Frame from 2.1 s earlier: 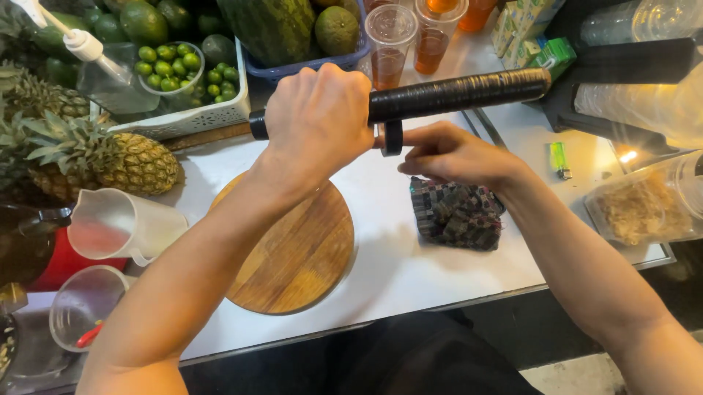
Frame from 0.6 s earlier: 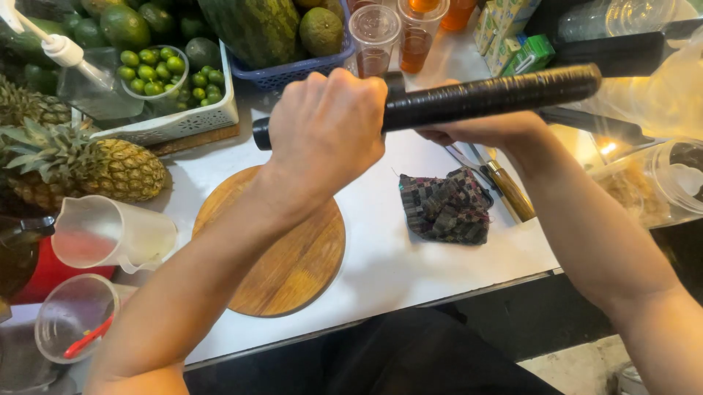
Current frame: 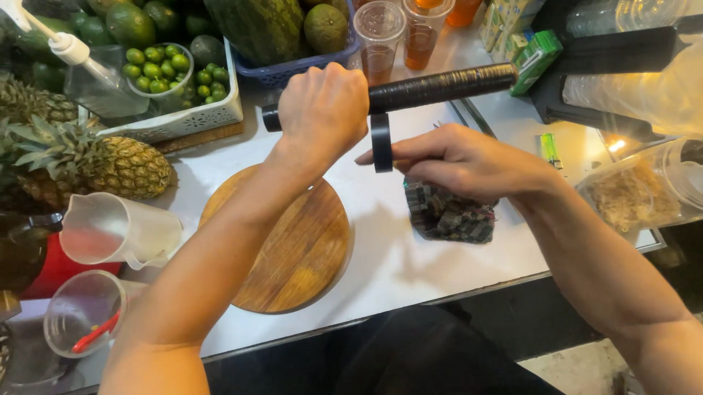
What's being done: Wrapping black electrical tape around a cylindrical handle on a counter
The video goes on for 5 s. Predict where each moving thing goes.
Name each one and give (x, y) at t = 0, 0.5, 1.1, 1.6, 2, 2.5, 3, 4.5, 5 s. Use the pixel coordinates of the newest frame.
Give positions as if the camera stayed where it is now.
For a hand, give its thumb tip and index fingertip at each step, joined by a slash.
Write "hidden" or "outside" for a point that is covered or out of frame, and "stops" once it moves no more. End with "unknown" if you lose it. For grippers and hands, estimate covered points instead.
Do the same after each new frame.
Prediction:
black tape-wrapped cylindrical handle: (390, 97) (421, 144) (437, 159) (430, 163) (432, 148) (385, 70) (372, 125) (396, 108) (426, 152)
roll of black electrical tape: (381, 144) (399, 72) (408, 96) (402, 83) (384, 111) (370, 136) (389, 103) (375, 148) (390, 86)
left hand: (339, 105)/(348, 107) (364, 145)/(370, 152) (393, 170)/(389, 151) (388, 183)/(346, 172) (346, 159)/(331, 161) (317, 98)/(310, 98) (340, 136)/(339, 130) (337, 115)/(337, 119) (346, 155)/(356, 157)
right hand: (410, 171)/(361, 164) (432, 77)/(387, 83) (428, 111)/(385, 93) (416, 95)/(377, 79) (400, 121)/(367, 115) (380, 178)/(357, 165) (421, 142)/(363, 100) (403, 171)/(354, 172) (420, 90)/(362, 85)

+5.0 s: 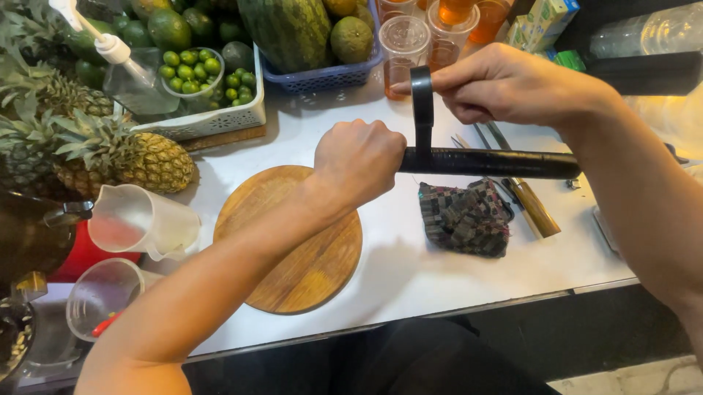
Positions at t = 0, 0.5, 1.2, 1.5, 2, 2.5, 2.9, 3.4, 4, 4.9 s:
black tape-wrapped cylindrical handle: (450, 161) (475, 140) (428, 114) (432, 147) (480, 181) (423, 103) (423, 126) (458, 160) (426, 176) (358, 142)
roll of black electrical tape: (422, 94) (411, 112) (408, 150) (421, 103) (417, 110) (382, 170) (394, 140) (401, 115) (410, 119) (393, 139)
left hand: (372, 160)/(381, 163) (373, 152)/(376, 143) (364, 119)/(363, 128) (369, 145)/(372, 156) (382, 174)/(385, 177) (336, 116)/(347, 120) (368, 132)/(366, 144) (358, 152)/(370, 167) (370, 152)/(348, 93) (370, 154)/(361, 149)
right hand: (451, 100)/(394, 92) (435, 149)/(420, 155) (437, 176)/(386, 168) (451, 121)/(393, 102) (440, 117)/(394, 110) (399, 200)/(362, 186) (426, 162)/(371, 143) (434, 116)/(391, 116) (407, 139)/(396, 108) (399, 171)/(384, 165)

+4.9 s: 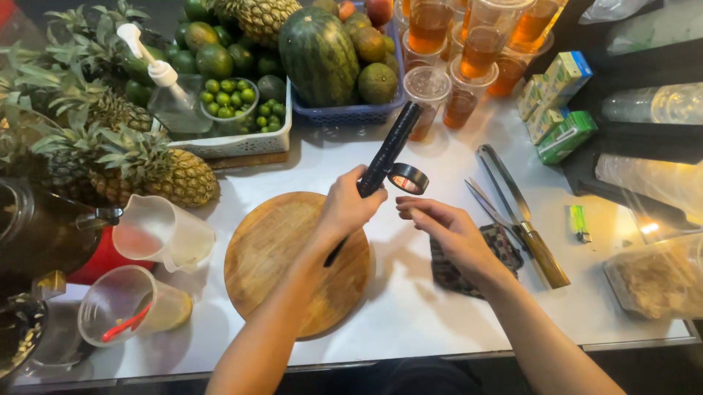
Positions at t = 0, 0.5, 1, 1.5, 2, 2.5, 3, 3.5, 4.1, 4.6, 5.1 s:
black tape-wrapped cylindrical handle: (375, 179) (382, 190) (391, 225) (362, 209) (344, 165) (372, 202) (386, 243) (369, 224) (378, 197) (373, 228) (373, 188)
roll of black electrical tape: (408, 179) (402, 217) (425, 198) (419, 170) (405, 214) (414, 219) (411, 200) (439, 181) (425, 222) (439, 176) (426, 238)
left hand: (384, 191)/(376, 186) (376, 201)/(382, 195) (397, 232)/(391, 229) (364, 206)/(368, 214) (350, 171)/(348, 169) (376, 208)/(372, 214) (389, 247)/(387, 249) (366, 224)/(369, 230) (378, 207)/(375, 209) (387, 233)/(376, 237) (377, 196)/(372, 200)
right hand: (412, 211)/(398, 204) (421, 202)/(397, 217) (453, 163)/(391, 192) (458, 136)/(407, 171) (412, 257)/(397, 232) (427, 211)/(430, 232) (434, 217)/(384, 196) (466, 173)/(455, 194) (426, 241)/(412, 239) (460, 189)/(409, 174) (433, 264)/(403, 263)

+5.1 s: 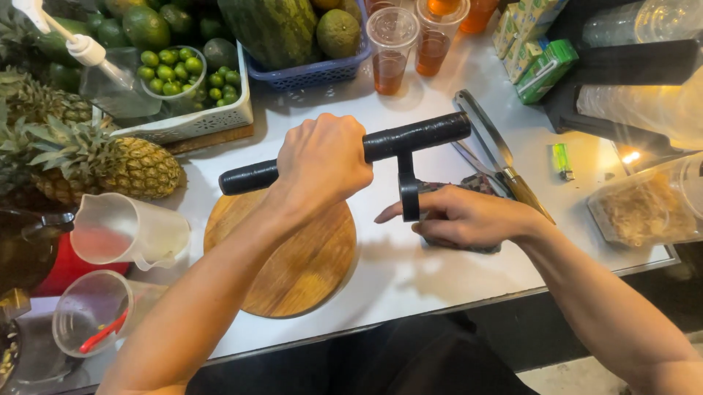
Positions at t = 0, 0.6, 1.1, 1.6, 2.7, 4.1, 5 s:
black tape-wrapped cylindrical handle: (346, 154) (359, 186) (347, 155) (365, 191) (372, 199) (353, 172) (363, 186)
roll of black electrical tape: (409, 200) (413, 142) (404, 198) (415, 129) (421, 135) (413, 139) (417, 118)
left hand: (352, 161)/(346, 166) (366, 183)/(358, 192) (353, 158)/(346, 166) (378, 194)/(367, 198) (388, 204)/(378, 205) (354, 177)/(349, 181) (374, 190)/(368, 196)
right hand: (419, 226)/(387, 229) (439, 152)/(378, 147) (417, 214)/(379, 212) (432, 134)/(374, 124) (437, 139)/(388, 131) (442, 150)/(387, 142) (457, 123)/(396, 112)

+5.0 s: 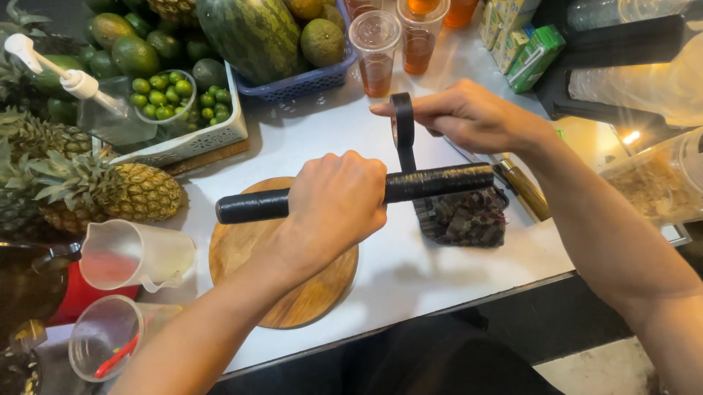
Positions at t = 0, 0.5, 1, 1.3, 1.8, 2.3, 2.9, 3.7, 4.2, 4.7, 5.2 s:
black tape-wrapped cylindrical handle: (355, 192) (328, 148) (354, 175) (342, 179) (330, 140) (348, 189) (321, 144) (337, 180) (337, 145) (347, 187) (325, 155)
roll of black electrical tape: (402, 120) (395, 174) (402, 136) (413, 111) (418, 197) (414, 122) (416, 180) (412, 127) (421, 181) (413, 118) (412, 179)
left hand: (366, 195)/(361, 202) (333, 154)/(332, 157) (362, 185)/(356, 191) (355, 183)/(349, 188) (341, 149)/(331, 154) (362, 194)/(352, 202) (334, 151)/(328, 156) (346, 186)/(341, 194) (344, 155)/(339, 161) (358, 189)/(352, 198) (333, 158)/(330, 161)
right hand: (443, 120)/(381, 115) (430, 196)/(393, 212) (423, 148)/(382, 153) (439, 118)/(376, 99) (441, 200)/(405, 210) (446, 127)/(426, 152) (447, 197)/(403, 209) (455, 130)/(389, 137) (455, 194)/(423, 219) (457, 114)/(411, 133) (453, 191)/(398, 200)

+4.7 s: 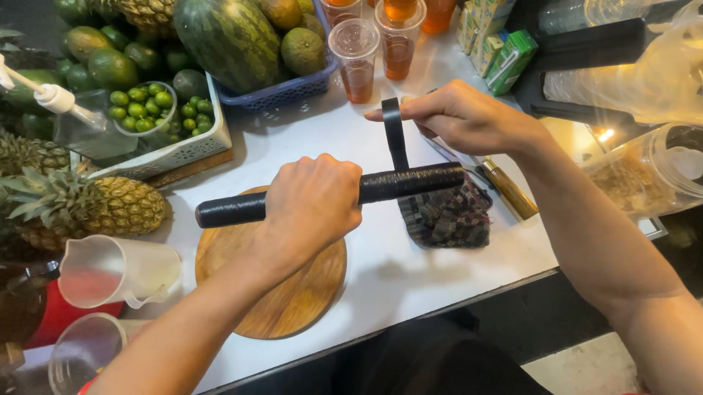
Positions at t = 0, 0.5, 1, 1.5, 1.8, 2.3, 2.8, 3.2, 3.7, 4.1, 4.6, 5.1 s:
black tape-wrapped cylindrical handle: (330, 194) (308, 163) (346, 173) (361, 175) (364, 184) (339, 182) (353, 204) (319, 167) (316, 171) (321, 197) (310, 163) (315, 171)
roll of black electrical tape: (392, 124) (394, 185) (401, 157) (406, 171) (412, 179) (404, 179) (412, 130) (402, 158) (397, 165) (398, 123) (392, 172) (395, 126)
left hand: (341, 196)/(336, 206) (315, 166)/(313, 169) (369, 176)/(347, 179) (383, 179)/(372, 170) (389, 184)/(380, 179) (375, 168)/(370, 176) (397, 200)/(391, 196) (355, 158)/(354, 148) (366, 160)/(360, 163) (367, 187)/(371, 192) (359, 143)/(350, 152) (363, 156)/(368, 165)
right hand: (435, 119)/(391, 139) (434, 195)/(380, 206) (380, 166)/(396, 184) (387, 175)/(403, 189) (389, 180)/(402, 195) (394, 213)/(408, 203) (414, 141)/(377, 128) (438, 192)/(394, 181) (411, 180)/(413, 180) (422, 123)/(369, 114) (412, 222)/(372, 204) (411, 156)/(387, 159)

